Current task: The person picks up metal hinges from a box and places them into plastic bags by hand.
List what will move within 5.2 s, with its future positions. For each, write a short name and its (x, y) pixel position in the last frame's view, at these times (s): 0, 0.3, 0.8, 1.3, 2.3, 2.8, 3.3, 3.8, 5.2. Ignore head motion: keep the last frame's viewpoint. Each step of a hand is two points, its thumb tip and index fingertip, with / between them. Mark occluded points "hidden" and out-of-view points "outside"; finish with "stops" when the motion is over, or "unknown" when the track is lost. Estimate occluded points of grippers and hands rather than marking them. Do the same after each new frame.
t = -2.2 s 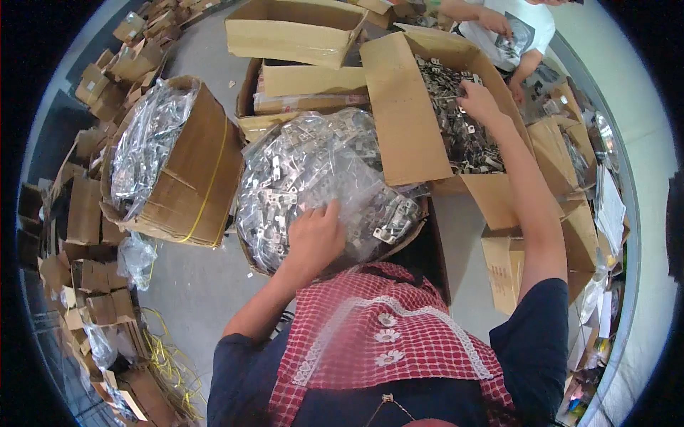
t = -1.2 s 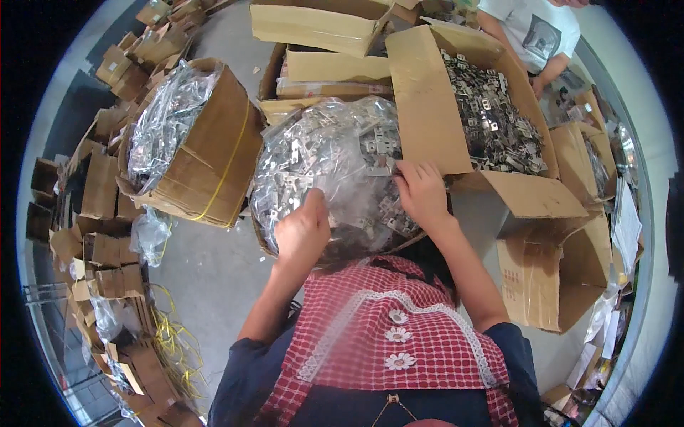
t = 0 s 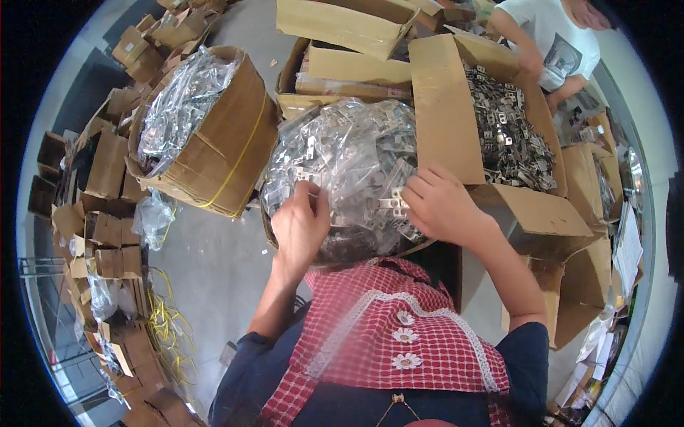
clear plastic zip bag: (351, 179) (358, 175) (365, 179) (366, 172) (333, 136) (353, 87) (384, 192) (357, 154) (358, 153)
metal hinge: (398, 203) (393, 210) (393, 218) hidden hidden (347, 103) (360, 138) (367, 160) (360, 138)
left hand: (322, 197)/(315, 195) (341, 198)/(331, 196) (350, 193)/(340, 195) (361, 199)/(354, 195) (309, 123)/(304, 120) (324, 63)/(314, 61) (380, 204)/(375, 195) (335, 140)/(327, 140) (352, 173)/(329, 165)
right hand: (414, 214)/(413, 200) (414, 226)/(426, 214) (397, 227)/(410, 220) (377, 188)/(391, 185) (360, 151)/(344, 139) (394, 70)/(392, 67) (392, 185)/(390, 184) (376, 157)/(375, 160) (384, 154)/(384, 147)

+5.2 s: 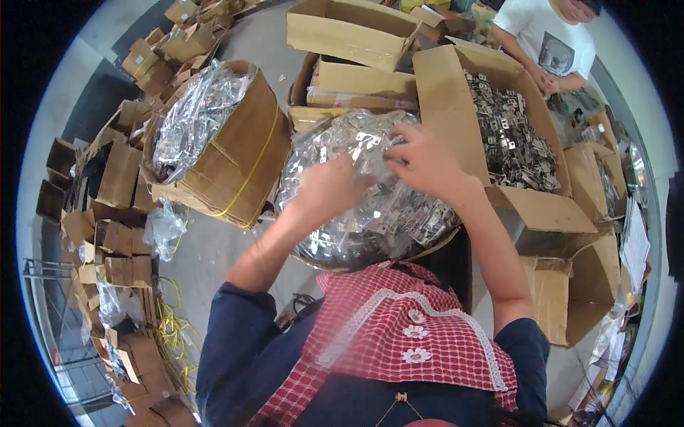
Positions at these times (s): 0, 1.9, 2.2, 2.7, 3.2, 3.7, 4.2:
clear plastic zip bag: (370, 160) (380, 194) (381, 186) (370, 182) (376, 192) (375, 179) (369, 183)
metal hinge: (371, 146) (406, 192) (406, 191) (412, 202) (421, 215) (379, 181) (371, 190)
left hand: (364, 179)/(342, 172) (354, 202)/(349, 201) (350, 198)/(343, 200) (353, 198)/(343, 200) (356, 200)/(346, 199) (365, 203)/(360, 202) (352, 193)/(345, 189)
right hand: (394, 160)/(394, 154) (423, 180)/(427, 174) (415, 174)/(416, 168) (395, 186)/(392, 175) (440, 200)/(447, 204) (403, 182)/(400, 187) (399, 175)/(389, 168)

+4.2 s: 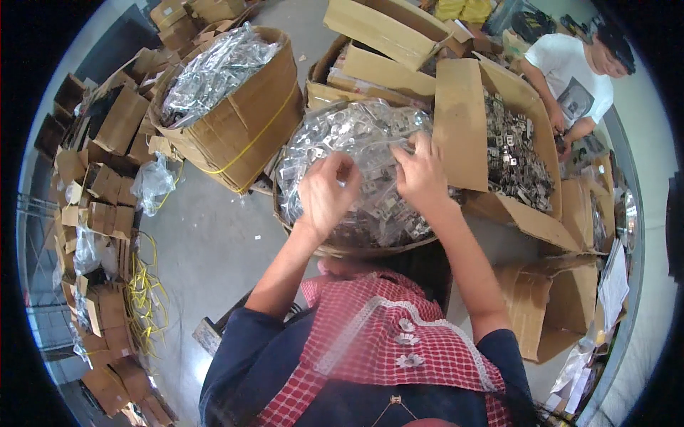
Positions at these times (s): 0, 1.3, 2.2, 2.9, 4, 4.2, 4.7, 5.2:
clear plastic zip bag: (376, 165) (365, 145) hidden hidden hidden hidden hidden hidden
clear plastic zip bag: hidden hidden hidden (531, 291) (469, 214) (454, 217) (448, 211) (456, 171)
left hand: (358, 170)/(352, 166) (351, 133)/(353, 121) (198, 39)/(193, 37) (361, 93)/(366, 93) (475, 169)/(493, 170) (465, 170)/(489, 169) (458, 192)/(447, 209) (431, 173)/(426, 172)
right hand: (405, 165)/(398, 156) (378, 135)/(379, 120) (537, 237)/(545, 236) (538, 294)/(536, 297) (508, 202)/(518, 180) (485, 204)/(483, 188) (458, 204)/(455, 210) (484, 173)/(493, 169)

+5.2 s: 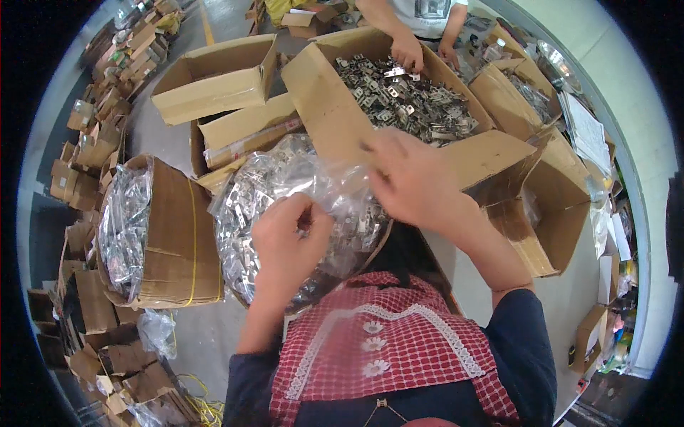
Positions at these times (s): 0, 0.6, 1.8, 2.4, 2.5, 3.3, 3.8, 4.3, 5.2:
clear plastic zip bag: (337, 192) (314, 138) (272, 148) (260, 177) (259, 181) (276, 193) (288, 206) (285, 200) (283, 221)
left hand: (319, 211)/(315, 213) (289, 186)/(276, 188) (257, 187)/(250, 183) (257, 206)/(249, 212) (254, 213)/(248, 217) (303, 235)/(300, 234) (285, 236)/(279, 236) (290, 237)/(283, 238) (298, 249)/(296, 246)
right hand: (363, 173)/(368, 163) (334, 151)/(317, 142) (307, 148)/(293, 139) (424, 86)/(437, 87) (430, 87)/(442, 88) (317, 205)/(320, 212) (367, 166)/(384, 161) (413, 110)/(423, 106) (322, 210)/(333, 222)

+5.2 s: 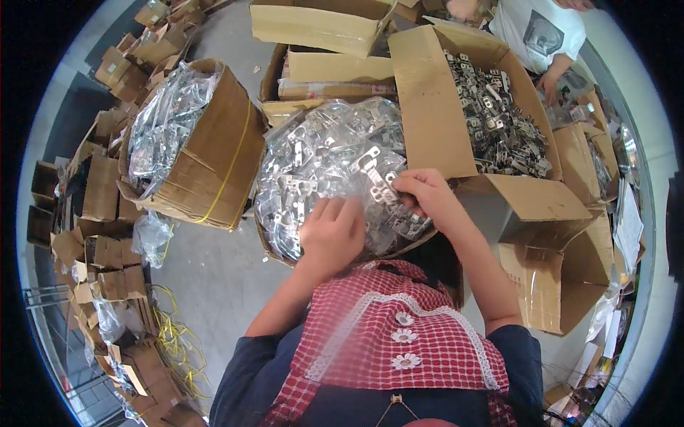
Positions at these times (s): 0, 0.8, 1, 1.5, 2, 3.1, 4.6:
clear plastic zip bag: (353, 176) (344, 180) (326, 114) (355, 112) (358, 173) (351, 174) (378, 183)
metal hinge: (377, 178) (351, 166) (338, 121) hidden hidden (354, 158) hidden
left hand: (355, 210)/(356, 206) (316, 164)/(314, 160) (285, 88)/(288, 92) (320, 115)/(317, 112) (329, 160)/(326, 155) (329, 166)/(319, 162) (362, 204)/(359, 196)
right hand: (394, 182)/(400, 199) (378, 183)/(370, 168) (374, 101)/(371, 99) (399, 94)/(388, 87) (378, 185)/(384, 173) (368, 192)/(368, 188) (489, 132)/(489, 123)

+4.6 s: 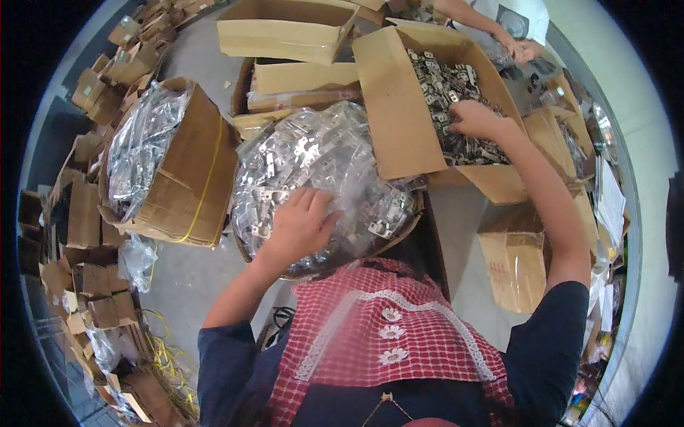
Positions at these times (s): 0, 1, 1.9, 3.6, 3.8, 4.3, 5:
clear plastic zip bag: (347, 187) (351, 170) (344, 175) (344, 205) (349, 203) (337, 180) (338, 199)
metal hinge: (453, 120) (390, 191) (355, 198) (346, 215) hidden hidden hidden
left hand: (334, 209)/(330, 202) (347, 203)/(346, 194) (337, 204)/(335, 193) (330, 206)/(330, 214) (325, 205)/(331, 218) (314, 193)/(311, 183) (298, 177)/(299, 167)
right hand: (456, 126)/(455, 116) (422, 204)/(416, 201) (365, 212)/(362, 185) (355, 226)/(350, 194) (355, 222)/(347, 194) (366, 171)/(366, 161) (372, 179)/(386, 172)

